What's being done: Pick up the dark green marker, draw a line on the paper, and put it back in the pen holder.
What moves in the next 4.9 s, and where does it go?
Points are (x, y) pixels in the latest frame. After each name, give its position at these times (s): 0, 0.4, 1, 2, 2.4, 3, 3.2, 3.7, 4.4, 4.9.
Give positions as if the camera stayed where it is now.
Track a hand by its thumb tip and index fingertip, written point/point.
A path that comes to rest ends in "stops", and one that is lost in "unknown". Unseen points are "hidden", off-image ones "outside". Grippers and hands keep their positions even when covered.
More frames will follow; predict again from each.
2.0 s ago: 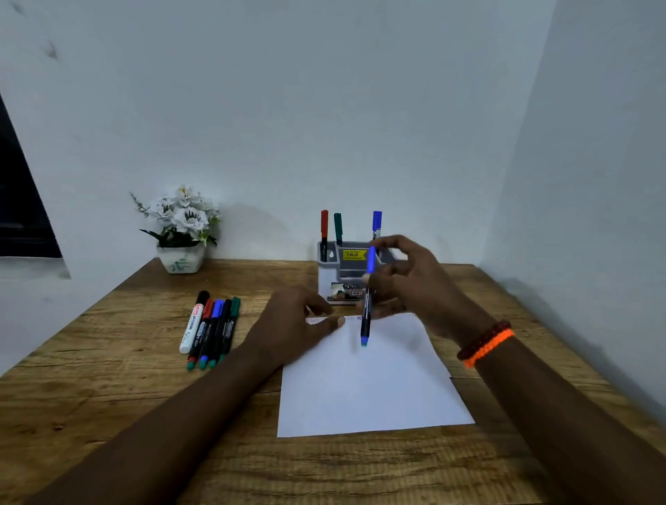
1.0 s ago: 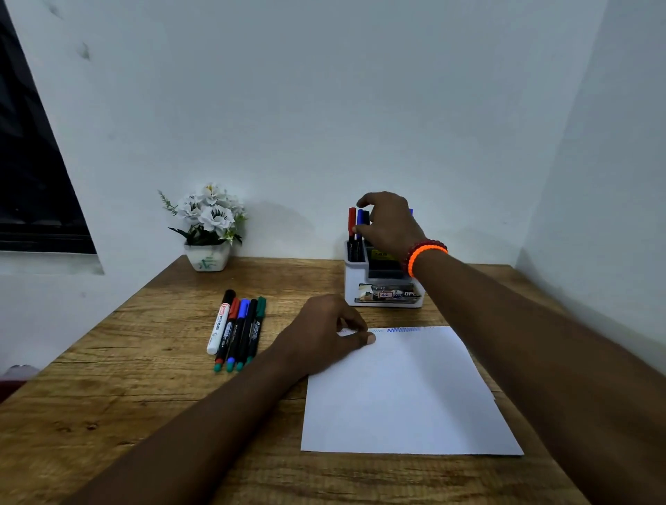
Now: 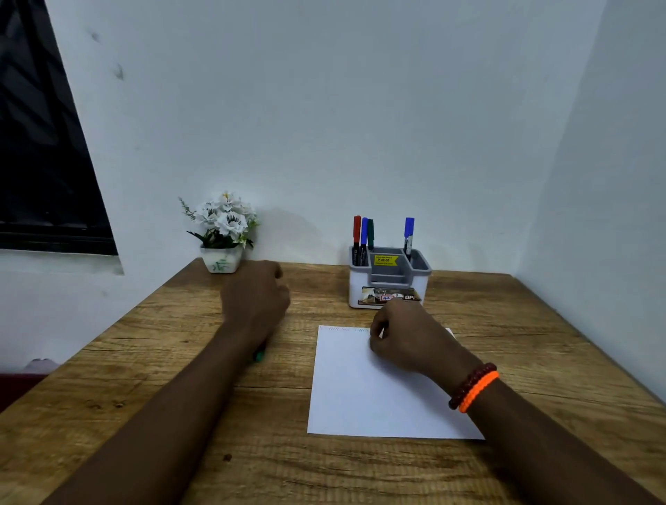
dark green marker: (260, 351) (264, 343) (288, 313) (388, 297) (389, 306) (370, 280) (361, 294) (356, 300) stops
green marker cap: (277, 292) (283, 280) (291, 261) (347, 279) (317, 276) (300, 306) stops
left hand: (285, 283)/(281, 274) (278, 294)/(264, 294) (298, 260)/(290, 265) (352, 276)/(349, 280) (317, 262)/(324, 264) (320, 312)/(316, 317) (323, 310)/(316, 318) (323, 322)/(319, 318) stops
right hand: (374, 341)/(372, 338) (374, 340)/(372, 337) (372, 338)/(371, 332) (362, 285)/(354, 292) (358, 299)/(357, 289) (349, 250)/(345, 286) (344, 271)/(339, 308) (334, 319)/(337, 327) (327, 318)/(333, 327) (327, 318)/(335, 328)

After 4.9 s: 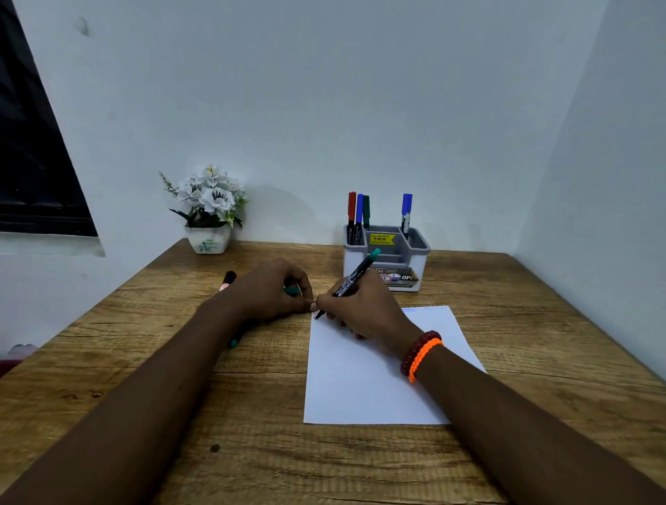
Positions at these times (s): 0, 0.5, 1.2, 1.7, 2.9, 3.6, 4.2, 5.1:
dark green marker: (349, 282) (350, 283) (352, 282) (353, 281) (357, 284) (359, 284) (361, 282) (364, 283)
right hand: (320, 300)/(329, 310) (320, 300)/(331, 309) (323, 299)/(333, 307) (324, 298)/(339, 305) (324, 299)/(338, 299) (319, 297)/(339, 299) (327, 296)/(345, 301) (331, 298)/(351, 304)

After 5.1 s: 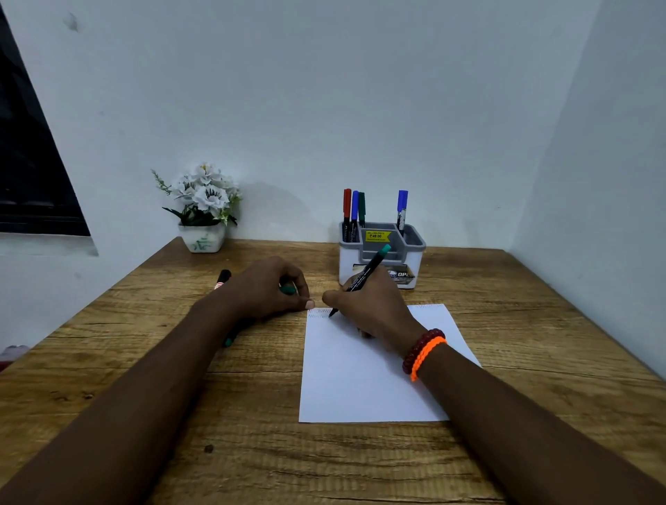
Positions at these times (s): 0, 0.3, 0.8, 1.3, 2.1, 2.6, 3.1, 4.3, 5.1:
dark green marker: (360, 280) (361, 278) (363, 279) (364, 275) (385, 266) (386, 259) (385, 260) (353, 264) (372, 232)
green marker cap: (287, 288) (288, 289) (288, 288) (287, 288) (289, 272) (321, 267) (334, 265) (318, 250) (376, 200)
left hand: (314, 303)/(307, 299) (315, 304)/(307, 298) (314, 304)/(307, 298) (315, 304)/(307, 298) (305, 275)/(310, 273) (320, 252)/(319, 255) (325, 267)/(326, 264) (315, 251)/(315, 234) (328, 282)/(322, 285)
right hand: (327, 295)/(347, 302) (327, 293)/(346, 298) (329, 295)/(350, 297) (335, 294)/(349, 298) (356, 277)/(355, 283) (369, 256)/(353, 265) (367, 256)/(358, 261) (354, 266)/(357, 273) (378, 233)/(374, 184)

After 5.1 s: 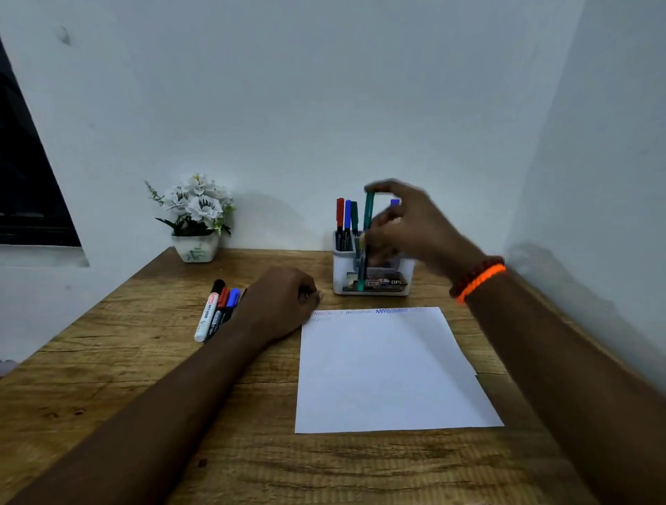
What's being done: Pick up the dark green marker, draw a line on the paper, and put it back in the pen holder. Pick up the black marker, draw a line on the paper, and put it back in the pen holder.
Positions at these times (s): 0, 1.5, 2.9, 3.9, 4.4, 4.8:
dark green marker: (365, 241) (354, 221) stops
green marker cap: (368, 209) (352, 211) stops
black marker with teal end: hidden hidden (307, 288) (358, 283) (366, 301) (352, 268)
black marker cap: hidden hidden (305, 252) (328, 267) (300, 281) (304, 304)
left hand: (323, 290)/(316, 293) (271, 270)/(270, 276) (305, 237)/(309, 259) (335, 262)/(339, 268) (314, 280)/(319, 294) (321, 312)/(323, 309)
right hand: (371, 241)/(366, 193) (327, 293)/(336, 298) (330, 283)/(333, 299) (344, 277)/(335, 297) (365, 273)/(344, 267) (340, 278)/(346, 288)

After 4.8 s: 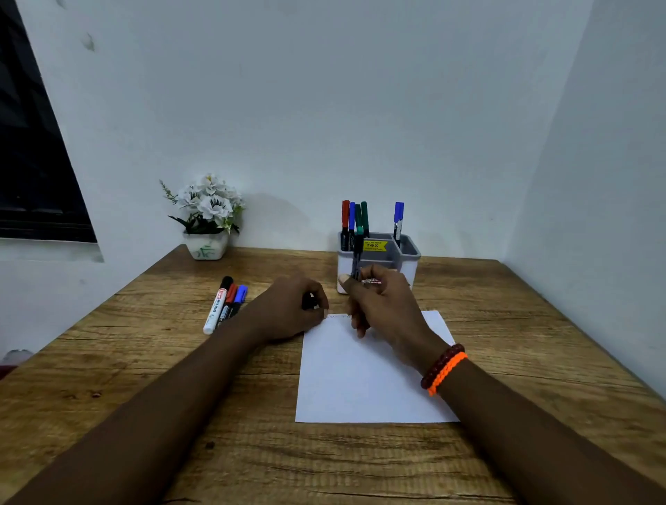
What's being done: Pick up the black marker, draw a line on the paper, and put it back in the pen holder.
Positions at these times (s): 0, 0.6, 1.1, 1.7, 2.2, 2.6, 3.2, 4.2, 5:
black marker with teal end: (356, 268) (378, 292) (375, 293) (376, 292) (377, 292) (379, 292) (381, 292) (385, 291) (388, 291)
left hand: (325, 310)/(327, 307) (325, 312)/(330, 309) (326, 311)/(329, 309) (326, 311)/(329, 309) (325, 311)/(330, 309) (325, 310)/(343, 305) (322, 311)/(341, 311) stops
right hand: (344, 277)/(350, 287) (350, 308)/(353, 314) (346, 308)/(356, 318) (348, 307)/(354, 312) (351, 306)/(360, 316) (345, 301)/(358, 312) (352, 306)/(360, 311) (356, 305)/(364, 306) (358, 303)/(366, 303)

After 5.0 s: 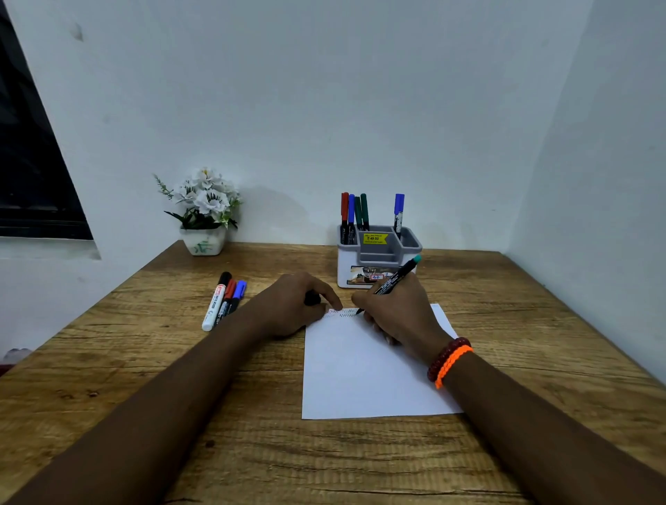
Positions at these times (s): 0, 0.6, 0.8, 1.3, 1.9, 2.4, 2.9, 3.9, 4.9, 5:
black marker with teal end: (389, 284) (393, 284) (393, 284) (395, 283) (399, 283) (401, 283) (404, 282) (419, 266) (393, 273) (392, 276)
black marker cap: (312, 299) (312, 298) (311, 298) (311, 299) (311, 299) (312, 298) (311, 298) (346, 273) (351, 280) (350, 285)
left hand: (324, 305)/(343, 305) (324, 305)/(342, 304) (324, 305)/(342, 304) (325, 304)/(343, 303) (325, 305)/(343, 304) (323, 304)/(343, 304) (324, 304)/(343, 304) (342, 273)/(340, 266) (353, 292)/(353, 276) (353, 294)/(356, 278)
right hand: (359, 297)/(367, 297) (360, 296)/(371, 298) (363, 296)/(369, 297) (367, 296)/(373, 303) (368, 296)/(373, 294) (372, 295)/(378, 297) (374, 293)/(381, 294) (400, 261)/(387, 269) (381, 248)/(365, 273) (380, 254)/(367, 275)

